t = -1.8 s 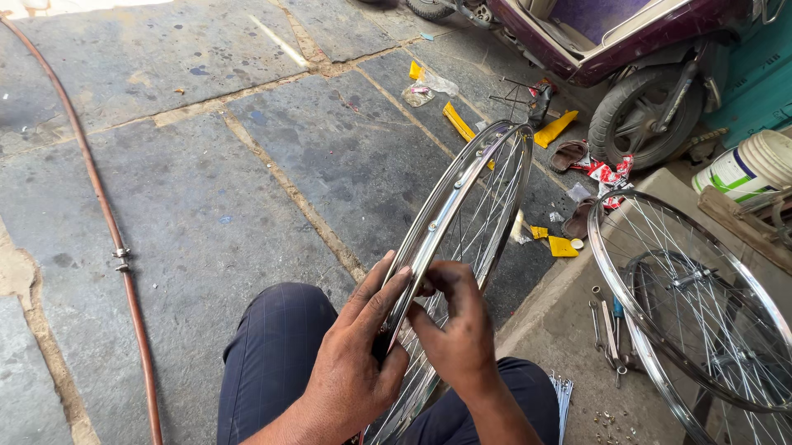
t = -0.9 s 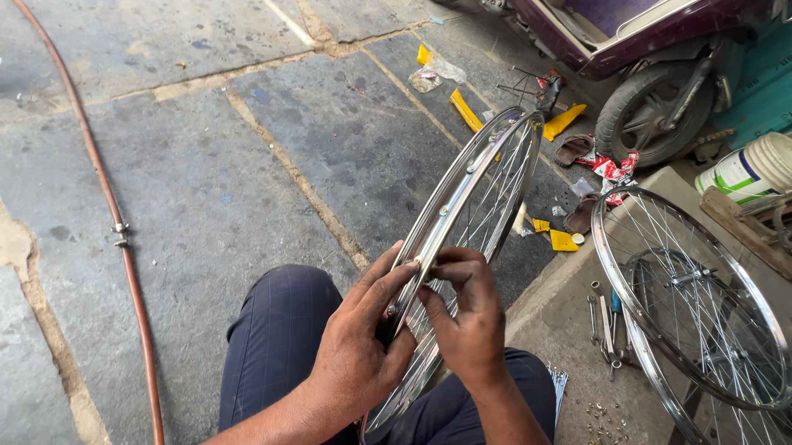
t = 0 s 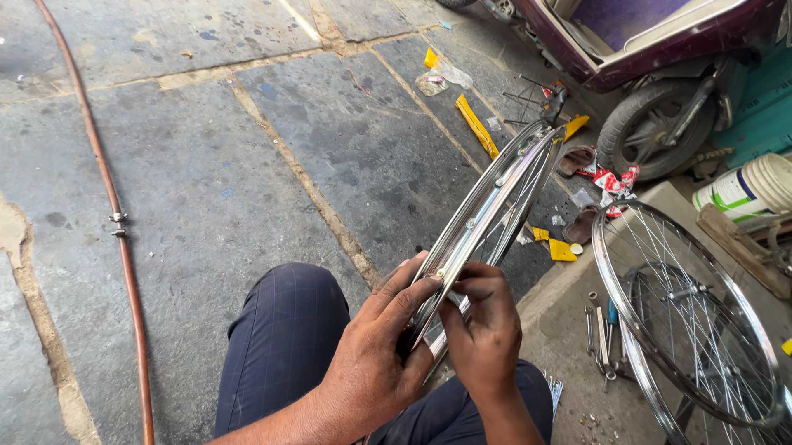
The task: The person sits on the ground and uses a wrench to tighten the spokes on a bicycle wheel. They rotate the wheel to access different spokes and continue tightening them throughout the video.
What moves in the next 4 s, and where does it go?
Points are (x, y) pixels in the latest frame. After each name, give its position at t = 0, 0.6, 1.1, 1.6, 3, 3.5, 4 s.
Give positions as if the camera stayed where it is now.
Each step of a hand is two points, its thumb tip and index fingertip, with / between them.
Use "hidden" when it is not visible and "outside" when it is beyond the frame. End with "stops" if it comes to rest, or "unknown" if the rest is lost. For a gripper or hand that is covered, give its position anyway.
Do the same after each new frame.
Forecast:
chrome spoked bicycle wheel: (468, 252) (470, 257) (469, 259) (473, 265) (488, 254) stops
small metal spoke wrench: (455, 294) (462, 295) (465, 294) (479, 299) hidden hidden (455, 299)
left hand: (419, 345)/(432, 280) (424, 350)/(441, 285) (424, 349)/(441, 285) (416, 391)/(417, 325) (429, 347)/(450, 269) (429, 342)/(443, 275) (425, 345)/(445, 280)
right hand: (439, 302)/(459, 284) (442, 272)/(457, 259) (437, 279)/(446, 256) (459, 285)/(474, 274) (434, 275)/(440, 254) (428, 271)/(436, 251) (432, 293)/(441, 256)

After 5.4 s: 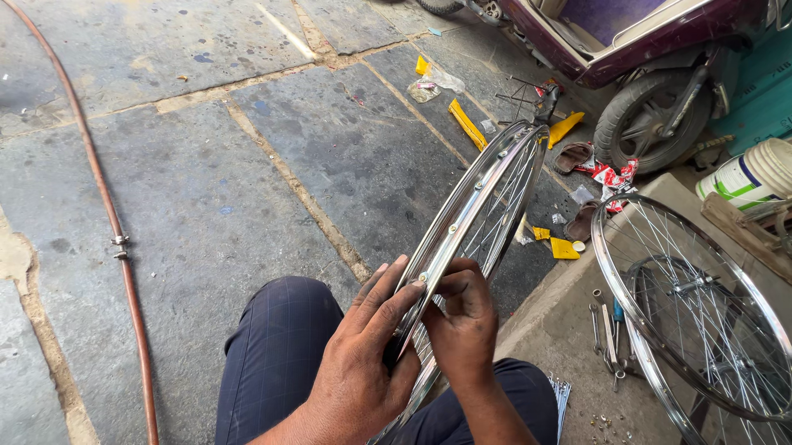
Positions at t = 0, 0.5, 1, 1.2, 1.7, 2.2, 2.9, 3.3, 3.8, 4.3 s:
chrome spoked bicycle wheel: (460, 255) (473, 259) (458, 264) (456, 261) (454, 261) (445, 263) (444, 262) (451, 261) (460, 260) (458, 255)
small metal spoke wrench: (439, 300) (440, 304) (441, 308) (441, 309) (444, 309) (435, 310) (427, 303) (440, 298) (455, 291) (438, 283)
left hand: (402, 349)/(417, 285) (415, 373)/(416, 311) (394, 364)/(413, 284) (397, 364)/(414, 283) (391, 368)/(409, 286) (389, 372)/(407, 295) (382, 370)/(400, 292) (392, 387)/(386, 318) (404, 350)/(420, 262) (401, 337)/(402, 248)
right hand: (413, 293)/(428, 284) (442, 303)/(436, 296) (411, 285)/(414, 269) (422, 313)/(432, 293) (424, 296)/(452, 276) (417, 290)/(448, 265) (415, 310)/(415, 274) (433, 294)/(426, 277) (438, 275)/(442, 263) (415, 268)/(445, 247)

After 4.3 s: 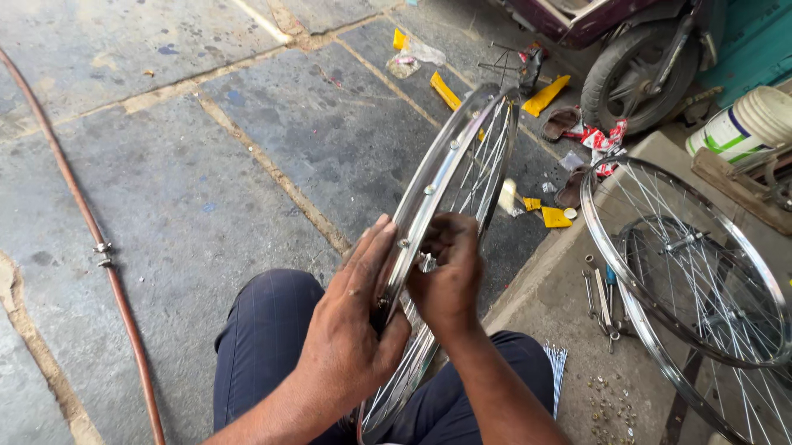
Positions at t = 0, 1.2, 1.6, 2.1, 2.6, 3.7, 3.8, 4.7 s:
chrome spoked bicycle wheel: (441, 230) (432, 222) (430, 219) (427, 224) (424, 220) (412, 217) (413, 221) (442, 205)
left hand: (389, 315)/(383, 226) (391, 317)/(397, 248) (391, 315)/(396, 248) (389, 318)/(396, 248) (386, 318)/(391, 251) (375, 314)/(378, 247) (374, 313)/(378, 250) (382, 322)/(399, 247)
right hand: (402, 247)/(431, 225) (407, 270)/(418, 244) (407, 271)/(419, 238) (409, 263)/(429, 236) (405, 253)/(433, 223) (400, 261)/(412, 227) (408, 250)/(414, 230) (407, 249)/(421, 231)

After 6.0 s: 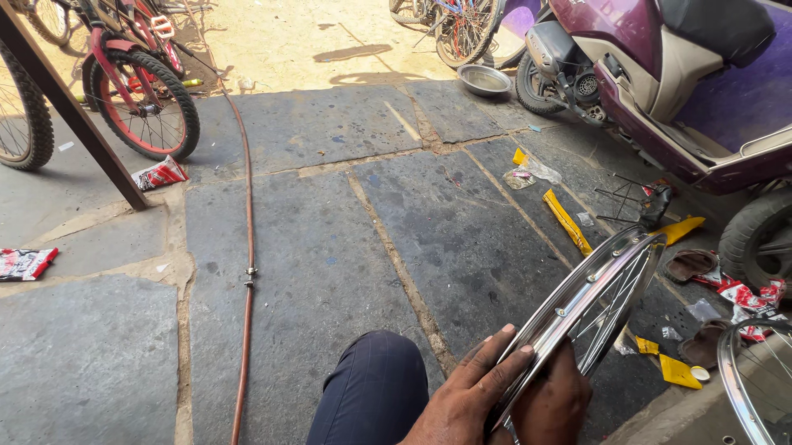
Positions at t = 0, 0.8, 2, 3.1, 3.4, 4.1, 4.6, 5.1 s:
chrome spoked bicycle wheel: (582, 321) (589, 339) (591, 342) (603, 352) (600, 350) (576, 338) stops
small metal spoke wrench: hidden (562, 382) (579, 389) hidden hidden (550, 377) stops
left hand: (492, 407)/(527, 350) (513, 430)/(537, 363) (522, 435)/(557, 365) outside/(560, 367) (516, 436)/(544, 361) (502, 428)/(530, 361) stops
right hand: (518, 347)/(543, 335) (537, 356)/(569, 347) (566, 393)/(585, 363) (569, 394)/(575, 377) (529, 369)/(544, 344) (534, 373)/(554, 358) (530, 377)/(552, 354) (540, 380)/(544, 354)

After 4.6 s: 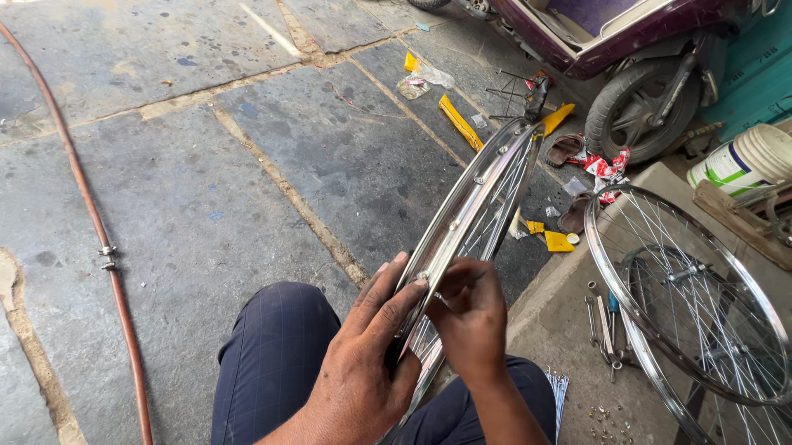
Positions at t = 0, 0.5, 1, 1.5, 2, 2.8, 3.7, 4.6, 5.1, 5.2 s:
chrome spoked bicycle wheel: (458, 255) (453, 255) (465, 246) (481, 267) (455, 260) (443, 261) (450, 277) (456, 269) (452, 264) (449, 260)
small metal spoke wrench: (442, 298) (437, 297) (447, 306) (457, 315) (447, 306) (433, 312) (445, 317) (434, 294) (435, 298) (435, 301)
left hand: (401, 357)/(418, 288) (399, 357)/(416, 289) (387, 377)/(399, 313) (413, 365)/(423, 278) (400, 359)/(409, 292) (398, 370)/(411, 296) (402, 411)/(393, 348) (397, 360)/(408, 287) (392, 359)/(408, 288) (390, 362)/(407, 287)
right hand: (422, 300)/(439, 272) (428, 302)/(431, 275) (422, 314)/(426, 296) (435, 302)/(461, 282) (421, 299)/(444, 282) (413, 296)/(419, 274) (424, 315)/(441, 303) (406, 285)/(414, 264) (412, 287)/(417, 267) (416, 309)/(438, 274)

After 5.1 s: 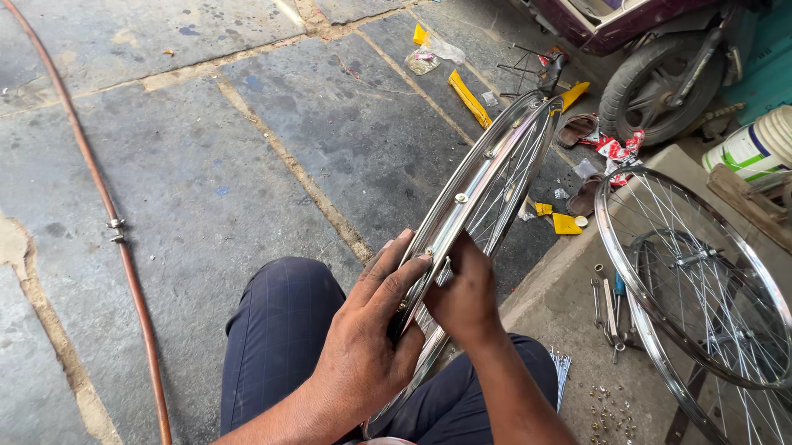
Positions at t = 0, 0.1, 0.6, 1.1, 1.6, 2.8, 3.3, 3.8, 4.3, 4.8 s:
chrome spoked bicycle wheel: (465, 235) (463, 231) (461, 233) (456, 236) (457, 235) (447, 235) (447, 234) (446, 236) (445, 234) (461, 232)
left hand: (405, 328)/(422, 259) (403, 331)/(421, 258) (404, 331)/(420, 259) (395, 330)/(409, 256) (395, 331)/(408, 262) (390, 331)/(403, 260) (393, 333)/(406, 261) (393, 337)/(405, 265) (400, 330)/(394, 256) (402, 344)/(412, 268)
right hand: (421, 261)/(427, 241) (427, 281)/(449, 247) (427, 279)/(444, 259) (402, 257)/(410, 228) (418, 267)/(437, 245) (406, 273)/(418, 242) (416, 281)/(432, 246) (417, 284)/(430, 244) (412, 272)/(429, 262) (441, 264)/(434, 258)

